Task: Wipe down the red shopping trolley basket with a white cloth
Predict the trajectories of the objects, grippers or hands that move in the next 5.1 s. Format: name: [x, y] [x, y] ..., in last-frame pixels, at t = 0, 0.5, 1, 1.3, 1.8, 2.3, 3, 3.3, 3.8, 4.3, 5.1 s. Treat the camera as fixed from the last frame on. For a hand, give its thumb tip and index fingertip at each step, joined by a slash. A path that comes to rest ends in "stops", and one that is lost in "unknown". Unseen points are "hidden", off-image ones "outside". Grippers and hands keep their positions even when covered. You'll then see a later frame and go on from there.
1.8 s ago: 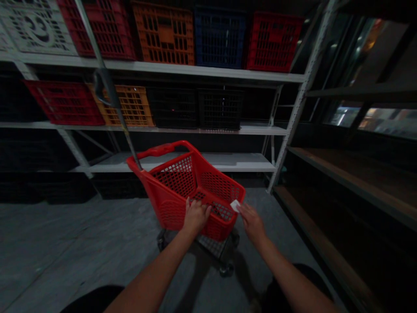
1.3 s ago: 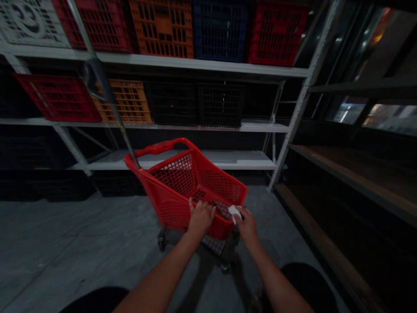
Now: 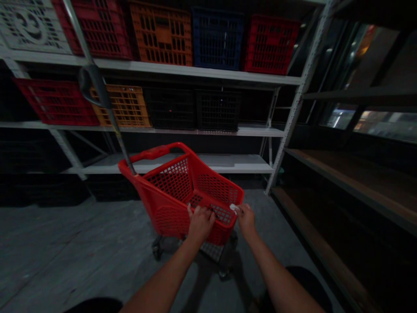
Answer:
red shopping trolley: [186, 195] [185, 196] [186, 200] [187, 206] [187, 205] [187, 208] [185, 210] [187, 210] [188, 211] [187, 214] [183, 210]
white cloth: [234, 208] [234, 200] [225, 218] [224, 229] [235, 221] [225, 211] [220, 209] [218, 221] [215, 229] [210, 233] [199, 219]
left hand: [214, 212]/[213, 217] [207, 215]/[208, 220] [198, 222]/[198, 229] [189, 229]/[188, 236] [221, 234]/[215, 236] [219, 241]/[213, 245] [205, 251]/[198, 258] [203, 253]/[196, 260] [200, 256]/[193, 259] [191, 266]/[181, 269] [200, 238]/[197, 236]
right hand: [236, 208]/[233, 209] [236, 200]/[233, 201] [230, 218]/[225, 220] [228, 230]/[223, 230] [238, 225]/[237, 226] [228, 212]/[226, 213] [225, 208]/[220, 208] [218, 222]/[215, 219] [215, 232]/[213, 234] [210, 236]/[207, 238] [202, 219]/[197, 220]

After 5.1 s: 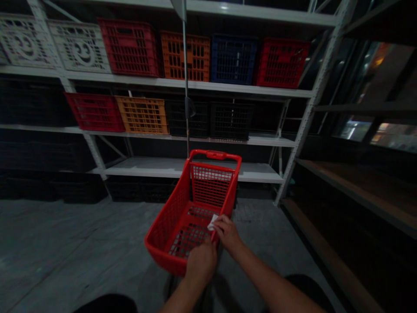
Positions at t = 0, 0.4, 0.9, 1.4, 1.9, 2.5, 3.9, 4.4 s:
red shopping trolley: [198, 213] [198, 214] [203, 211] [206, 209] [202, 211] [197, 208] [193, 213] [192, 211]
white cloth: [213, 223] [216, 216] [219, 209] [233, 193] [249, 180] [218, 197] [247, 204] [242, 193]
left hand: [214, 242]/[211, 240] [207, 244]/[207, 246] [200, 240]/[197, 240] [190, 234]/[183, 238] [177, 233]/[172, 241] [210, 204]/[203, 209] [191, 213]/[185, 218] [195, 213]/[186, 218]
right hand: [216, 223]/[212, 224] [218, 219]/[213, 220] [221, 213]/[215, 213] [233, 198]/[228, 197] [249, 183]/[245, 183] [219, 201]/[215, 204] [248, 209]/[244, 207] [246, 193]/[242, 195]

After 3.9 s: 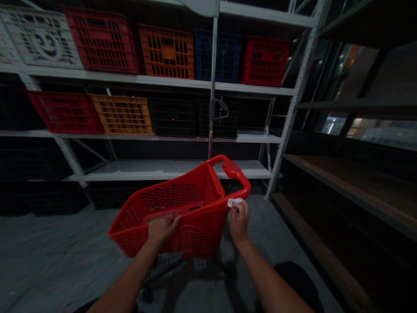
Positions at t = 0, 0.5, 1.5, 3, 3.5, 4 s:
red shopping trolley: [181, 216] [181, 214] [177, 211] [180, 210] [178, 208] [176, 206]
white cloth: [235, 203] [230, 191] [232, 195] [238, 191] [233, 186] [226, 176]
left hand: [180, 216]/[173, 221] [183, 215]/[174, 221] [221, 202]/[216, 203] [214, 199]/[210, 204] [213, 200]/[209, 206] [204, 204]/[203, 207]
right hand: [236, 207]/[233, 205] [234, 192]/[230, 193] [238, 197]/[236, 199] [238, 195]/[236, 193] [237, 189]/[235, 187] [231, 178]/[226, 179]

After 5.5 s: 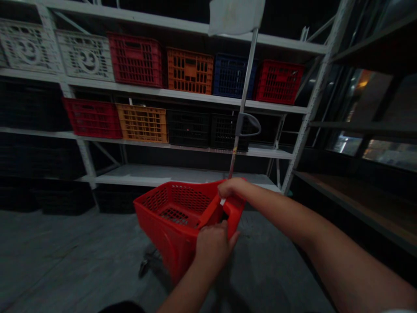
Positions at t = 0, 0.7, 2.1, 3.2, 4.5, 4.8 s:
red shopping trolley: [186, 221] [193, 218] [199, 222] [199, 223] [204, 222] [203, 221]
white cloth: hidden [234, 197] [240, 197] [237, 213] [243, 208] [243, 207]
left hand: [236, 232]/[226, 227] [227, 234]/[218, 226] [192, 247]/[193, 229] [203, 225]/[187, 217] [203, 224]/[188, 212] [201, 223]/[187, 211]

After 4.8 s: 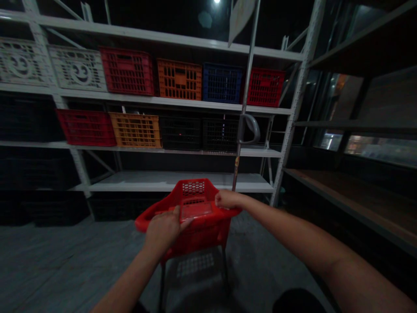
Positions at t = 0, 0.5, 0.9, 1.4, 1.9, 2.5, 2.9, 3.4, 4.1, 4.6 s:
red shopping trolley: [194, 217] [195, 216] [196, 217] [199, 217] [203, 215] [203, 209] [204, 215] [205, 220] [205, 222] [205, 225]
white cloth: [231, 203] [230, 203] [235, 205] [233, 215] [236, 213] [215, 223] [228, 210] [212, 220] [205, 221] [180, 208]
left hand: [191, 218]/[179, 209] [185, 218]/[176, 207] [186, 217]/[177, 205] [181, 216]/[175, 203] [194, 213]/[194, 203] [210, 222]/[205, 227] [204, 222]/[199, 229] [185, 224]/[183, 231] [194, 229]/[182, 232] [172, 227]/[162, 227]
right hand: [219, 205]/[220, 208] [233, 201]/[234, 205] [238, 207]/[234, 207] [236, 223]/[231, 219] [239, 216]/[235, 213] [218, 231]/[215, 231] [229, 211]/[224, 210] [213, 220]/[205, 219] [211, 225]/[203, 223] [182, 212]/[177, 214]

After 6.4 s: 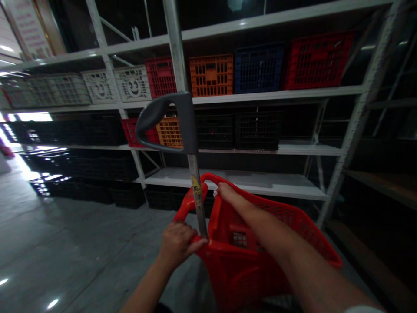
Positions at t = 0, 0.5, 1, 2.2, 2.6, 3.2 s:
white cloth: [216, 192] [222, 222] [257, 240] [290, 244] [221, 223] [325, 253]
left hand: [204, 239]/[195, 236] [204, 234]/[195, 231] [209, 224]/[201, 220] [203, 217]/[198, 215] [204, 217]/[197, 216] [203, 216]/[198, 212]
right hand: [215, 193]/[216, 197] [227, 227]/[222, 231] [262, 243]/[256, 241] [292, 247]/[286, 247] [223, 224]/[220, 226] [328, 256]/[321, 257]

